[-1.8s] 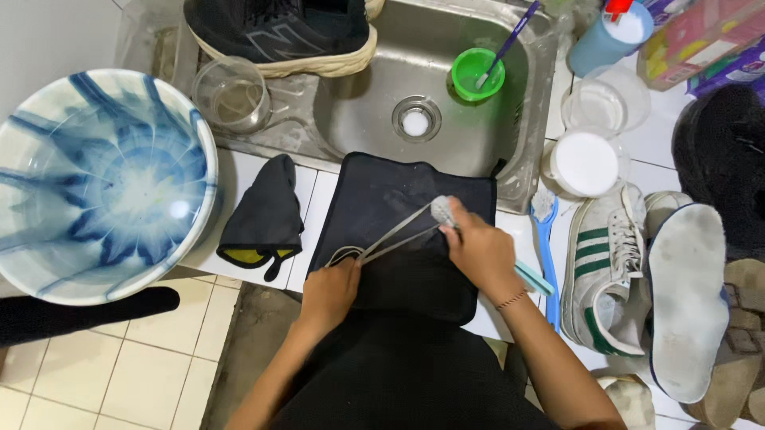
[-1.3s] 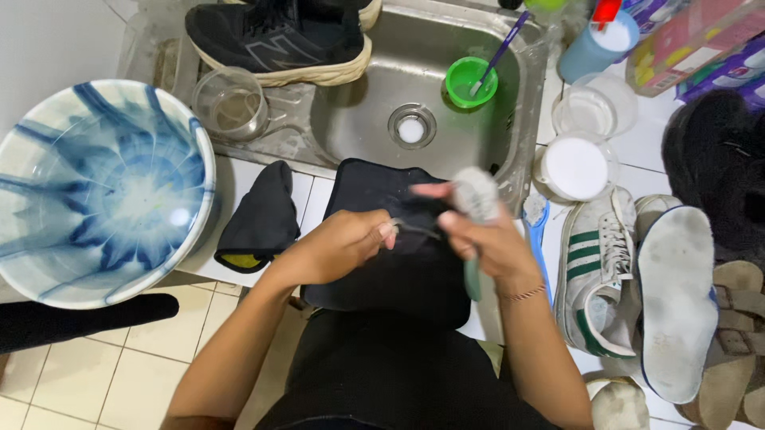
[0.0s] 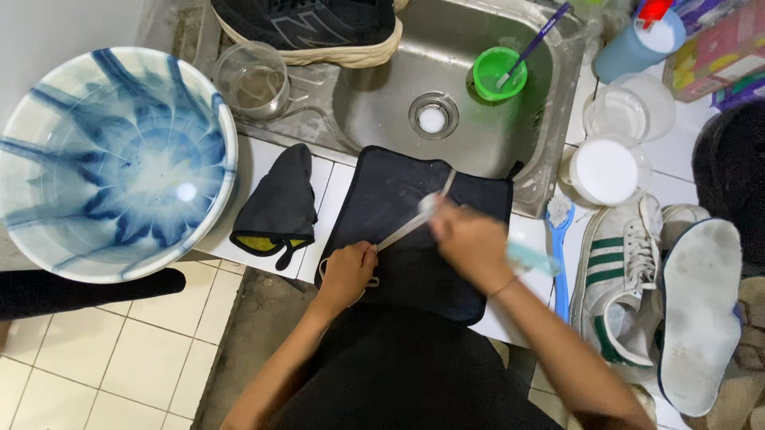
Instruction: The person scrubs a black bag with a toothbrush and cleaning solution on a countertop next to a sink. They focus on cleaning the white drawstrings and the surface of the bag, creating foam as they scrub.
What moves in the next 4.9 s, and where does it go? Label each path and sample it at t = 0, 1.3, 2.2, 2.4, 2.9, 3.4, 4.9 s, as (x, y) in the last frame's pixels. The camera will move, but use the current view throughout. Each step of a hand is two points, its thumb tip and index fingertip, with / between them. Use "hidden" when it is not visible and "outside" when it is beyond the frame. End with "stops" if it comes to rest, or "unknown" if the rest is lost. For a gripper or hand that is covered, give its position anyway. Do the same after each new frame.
teal-handled scrub brush with white bristles: (488, 236) (514, 235) (436, 190) (453, 209) (461, 222) (465, 205) (490, 220)
off-white lace (drawstring): (397, 235) (395, 239) (384, 242) (378, 242) (378, 243) (382, 242) (383, 247)
left hand: (375, 246)/(372, 266) (369, 254)/(373, 270) (365, 259)/(365, 259) (355, 255)/(353, 259) (354, 264)/(351, 259) (354, 257)/(355, 253) (359, 266)/(362, 259)
right hand: (434, 223)/(439, 205) (467, 215)/(478, 190) (417, 200)/(437, 176) (434, 217)/(442, 206) (445, 221)/(452, 203) (445, 210)/(454, 193) (442, 228)/(449, 192)

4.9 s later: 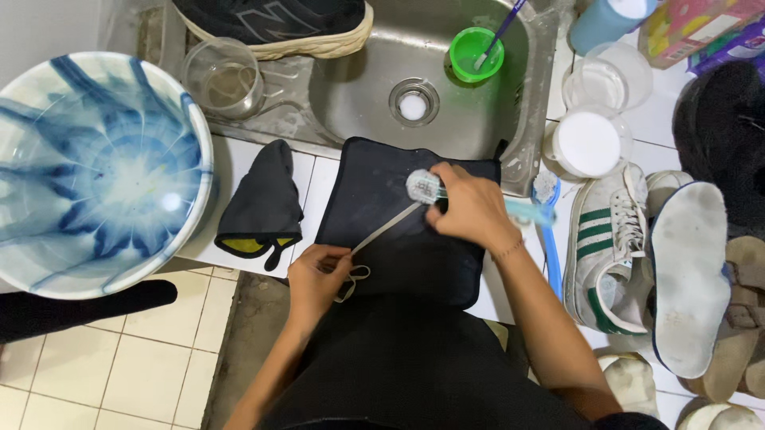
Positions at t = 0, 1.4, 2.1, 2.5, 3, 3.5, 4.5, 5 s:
teal-handled scrub brush with white bristles: (476, 201) (484, 222) (498, 220) (484, 211) (432, 237) (463, 198) (477, 201) (472, 208)
off-white lace (drawstring): (371, 236) (375, 234) (379, 233) (377, 231) (384, 216) (374, 229) stops
left hand: (347, 258)/(350, 251) (353, 259)/(354, 256) (354, 259)/(353, 257) (351, 262)/(350, 262) (351, 258)/(349, 260) (351, 261)/(349, 262) stops
right hand: (428, 212)/(433, 175) (421, 207)/(438, 210) (444, 204)/(448, 177) (431, 200)/(431, 173) (377, 241)/(377, 226) (412, 192)/(416, 179) (408, 191)/(433, 184) (406, 188)/(433, 186)

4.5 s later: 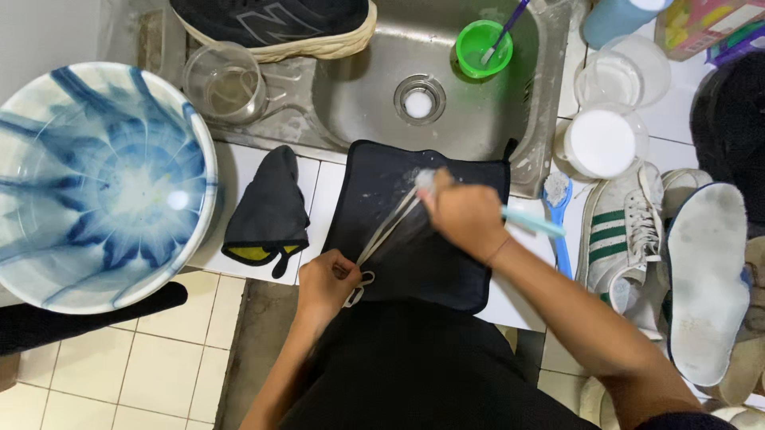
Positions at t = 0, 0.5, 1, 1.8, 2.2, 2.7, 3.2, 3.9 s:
teal-handled scrub brush with white bristles: (488, 207) (482, 215) (437, 230) (488, 194) (422, 237) (451, 198) (438, 241) (433, 246)
off-white lace (drawstring): (378, 238) (377, 239) (368, 247) (379, 244) (367, 267) (397, 240) (373, 242) (393, 216)
left hand: (354, 273)/(353, 274) (354, 273)/(354, 274) (353, 271)/(352, 273) (353, 272)/(351, 273) (367, 266)/(368, 258) (390, 250)/(392, 243) (352, 263)/(359, 275) (352, 260)/(361, 273)
right hand: (416, 198)/(441, 190) (414, 195)/(441, 192) (370, 228)/(387, 222) (425, 170)/(450, 166) (395, 255)/(385, 227) (430, 220)/(415, 188) (383, 246)/(380, 224) (373, 248)/(375, 218)

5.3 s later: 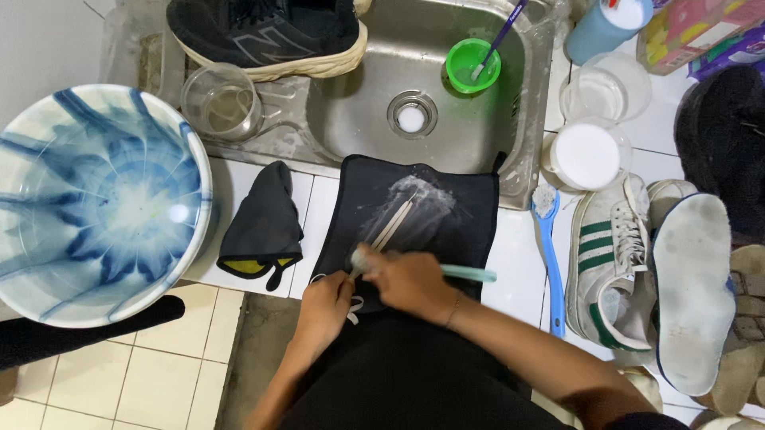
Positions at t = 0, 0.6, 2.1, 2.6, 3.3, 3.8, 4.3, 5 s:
teal-handled scrub brush with white bristles: (423, 268) (473, 223) (418, 270) (424, 257) (468, 225) (475, 215) (415, 249) (426, 266)
off-white lace (drawstring): (384, 235) (376, 243) (376, 237) (382, 232) (373, 245) (374, 243) (374, 257) (387, 243)
left hand: (346, 282)/(350, 296) (349, 279)/(353, 293) (346, 277)/(347, 290) (347, 275)/(352, 291) (349, 276)/(353, 292) (349, 278)/(355, 289) (364, 276)/(365, 267) (352, 284)/(350, 285)
right hand: (368, 279)/(360, 255) (423, 213)/(424, 184) (358, 278)/(345, 247) (363, 269)/(352, 240) (412, 212)/(409, 186) (422, 193)/(435, 160) (370, 226)/(383, 224) (371, 279)/(363, 256)

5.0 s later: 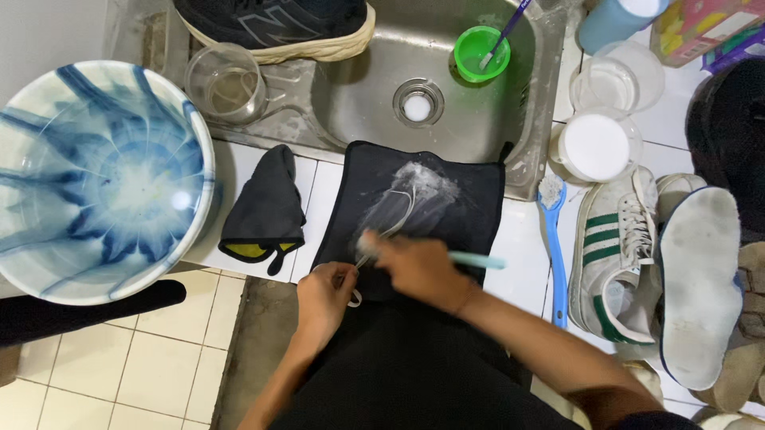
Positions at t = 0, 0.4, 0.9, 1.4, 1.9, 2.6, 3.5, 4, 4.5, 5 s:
teal-handled scrub brush with white bristles: (430, 254) (424, 257) (431, 252) (452, 236) (466, 221) (430, 255) (501, 245) (488, 217) (469, 230) (435, 253)
off-white lace (drawstring): (391, 231) (395, 227) (395, 226) (376, 238) (375, 237) (388, 224) (395, 238) (386, 232) (385, 236) (398, 223)
left hand: (355, 271)/(353, 272) (356, 270)/(354, 273) (352, 268)/(352, 271) (351, 268)/(352, 273) (347, 268)/(351, 272) (347, 265)/(348, 270) (376, 258)/(380, 256) (359, 265)/(360, 261) stops
right hand: (374, 266)/(367, 242) (371, 266)/(349, 242) (384, 262)/(354, 235) (396, 243)/(383, 220) (424, 220)/(401, 200) (377, 266)/(351, 237) (452, 228)/(456, 185) (434, 206)/(430, 188) (410, 218)/(407, 202) (377, 254)/(368, 231)

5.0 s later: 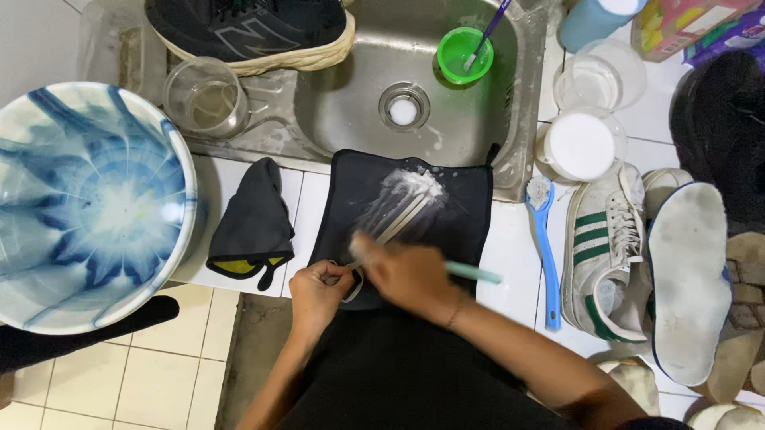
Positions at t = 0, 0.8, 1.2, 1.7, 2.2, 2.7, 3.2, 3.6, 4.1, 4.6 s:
teal-handled scrub brush with white bristles: (426, 262) (498, 222) (435, 267) (513, 237) (541, 198) (455, 234) (451, 272) (404, 234) (344, 100) (415, 237)
off-white lace (drawstring): (388, 231) (386, 237) (380, 250) (426, 295) (414, 197) (408, 220) (402, 224) (372, 254) (474, 274) (369, 247)
left hand: (347, 277)/(348, 275) (349, 274)/(349, 269) (396, 270)/(391, 265) (433, 219)/(445, 252) (317, 200)/(333, 226) (352, 245)/(357, 262) (344, 256)/(354, 273) (354, 255)/(360, 271) (370, 294)/(373, 295) (341, 268)/(344, 273)
right hand: (367, 266)/(357, 243) (449, 194)/(468, 167) (382, 237)/(394, 249) (441, 267)/(446, 281) (498, 205)/(490, 216) (435, 247)/(444, 246) (440, 274)/(444, 280) (377, 249)/(393, 212) (301, 101)/(305, 106) (373, 209)/(392, 187)

